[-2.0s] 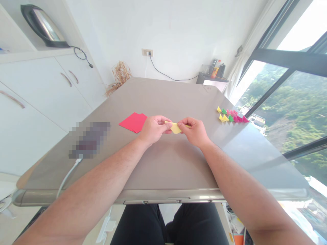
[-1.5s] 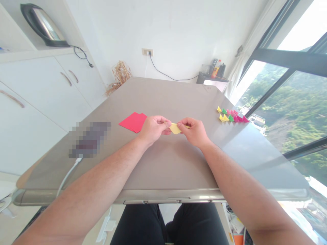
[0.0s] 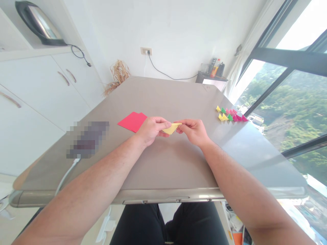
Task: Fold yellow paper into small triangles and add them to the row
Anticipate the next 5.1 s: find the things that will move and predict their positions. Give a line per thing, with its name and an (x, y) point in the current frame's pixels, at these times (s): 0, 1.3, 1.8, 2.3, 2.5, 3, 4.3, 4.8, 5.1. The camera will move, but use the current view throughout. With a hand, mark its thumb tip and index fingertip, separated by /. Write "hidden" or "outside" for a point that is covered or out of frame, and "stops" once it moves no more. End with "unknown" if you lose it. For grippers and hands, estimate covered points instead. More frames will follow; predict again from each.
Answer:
left hand: (174, 124)/(170, 126) (174, 124)/(171, 126) (175, 124)/(172, 126) (176, 125)/(173, 128) (176, 125)/(173, 127) (175, 128)/(172, 130) (172, 125)/(168, 124) (170, 124)/(167, 126) (165, 119)/(164, 121)
right hand: (179, 127)/(173, 125) (181, 126)/(178, 126) (178, 124)/(178, 128) (177, 125)/(179, 129) (177, 124)/(179, 129) (176, 129)/(177, 131) (179, 125)/(180, 128) (178, 125)/(180, 128) (180, 124)/(180, 126)

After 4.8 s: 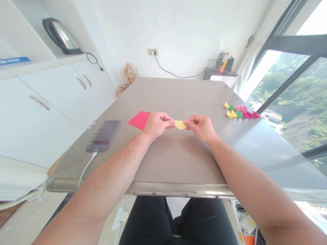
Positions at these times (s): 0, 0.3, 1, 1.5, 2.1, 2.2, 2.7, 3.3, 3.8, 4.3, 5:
folded yellow paper: (180, 125) (178, 122) (175, 117) (176, 117) (178, 120) (178, 121) (178, 120) (179, 122) (183, 121) (183, 123) (182, 125)
left hand: (177, 121)/(173, 123) (172, 117)/(171, 118) (177, 118)/(175, 117) (181, 120)/(179, 115) (181, 121)/(181, 115) (182, 122)/(181, 115) (182, 122)/(181, 114) (181, 122)/(181, 115) (183, 126)/(185, 117) (181, 117)/(182, 119) (181, 120)/(180, 119)
right hand: (185, 122)/(187, 125) (186, 121)/(187, 123) (183, 123)/(183, 126) (179, 127)/(179, 129) (178, 126)/(179, 126) (179, 125)/(180, 126) (179, 125)/(180, 126) (182, 125)/(180, 124) (182, 122)/(182, 124) (184, 121)/(185, 124) (184, 125)/(182, 124)

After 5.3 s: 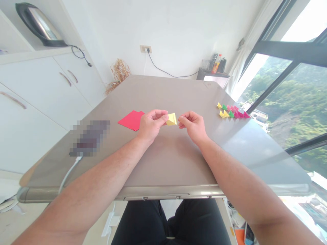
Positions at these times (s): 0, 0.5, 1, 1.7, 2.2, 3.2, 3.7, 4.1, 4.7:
folded yellow paper: (172, 119) (172, 116) (173, 118) (171, 121) (171, 121) (171, 121) (173, 126) stops
left hand: (170, 115)/(167, 114) (169, 114)/(167, 111) (173, 118)/(174, 112) (177, 123)/(173, 119) (176, 123)/(173, 119) (172, 122)/(175, 117) (175, 127)/(171, 122) (174, 127)/(171, 128) (174, 128)/(170, 131)
right hand: (180, 119)/(180, 120) (174, 123)/(176, 122) (176, 122)/(177, 123) (177, 120)/(178, 122) (177, 120)/(177, 123) (175, 120)/(176, 122) (174, 122)/(176, 125) (172, 126)/(175, 129) (174, 127)/(174, 128)

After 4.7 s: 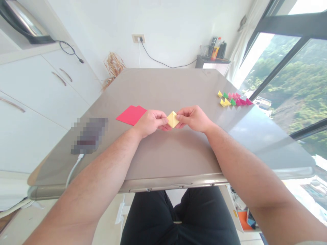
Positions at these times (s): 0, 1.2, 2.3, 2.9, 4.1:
left hand: (173, 120)/(169, 124) (172, 114)/(171, 116) (170, 116)/(171, 114) (174, 116)/(172, 116) (173, 114)/(170, 113)

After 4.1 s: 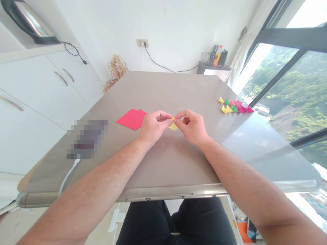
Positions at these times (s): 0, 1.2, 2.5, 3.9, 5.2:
left hand: (175, 120)/(172, 119) (175, 120)/(173, 121) (174, 120)/(171, 122) (164, 117)/(164, 120) (171, 119)/(170, 122)

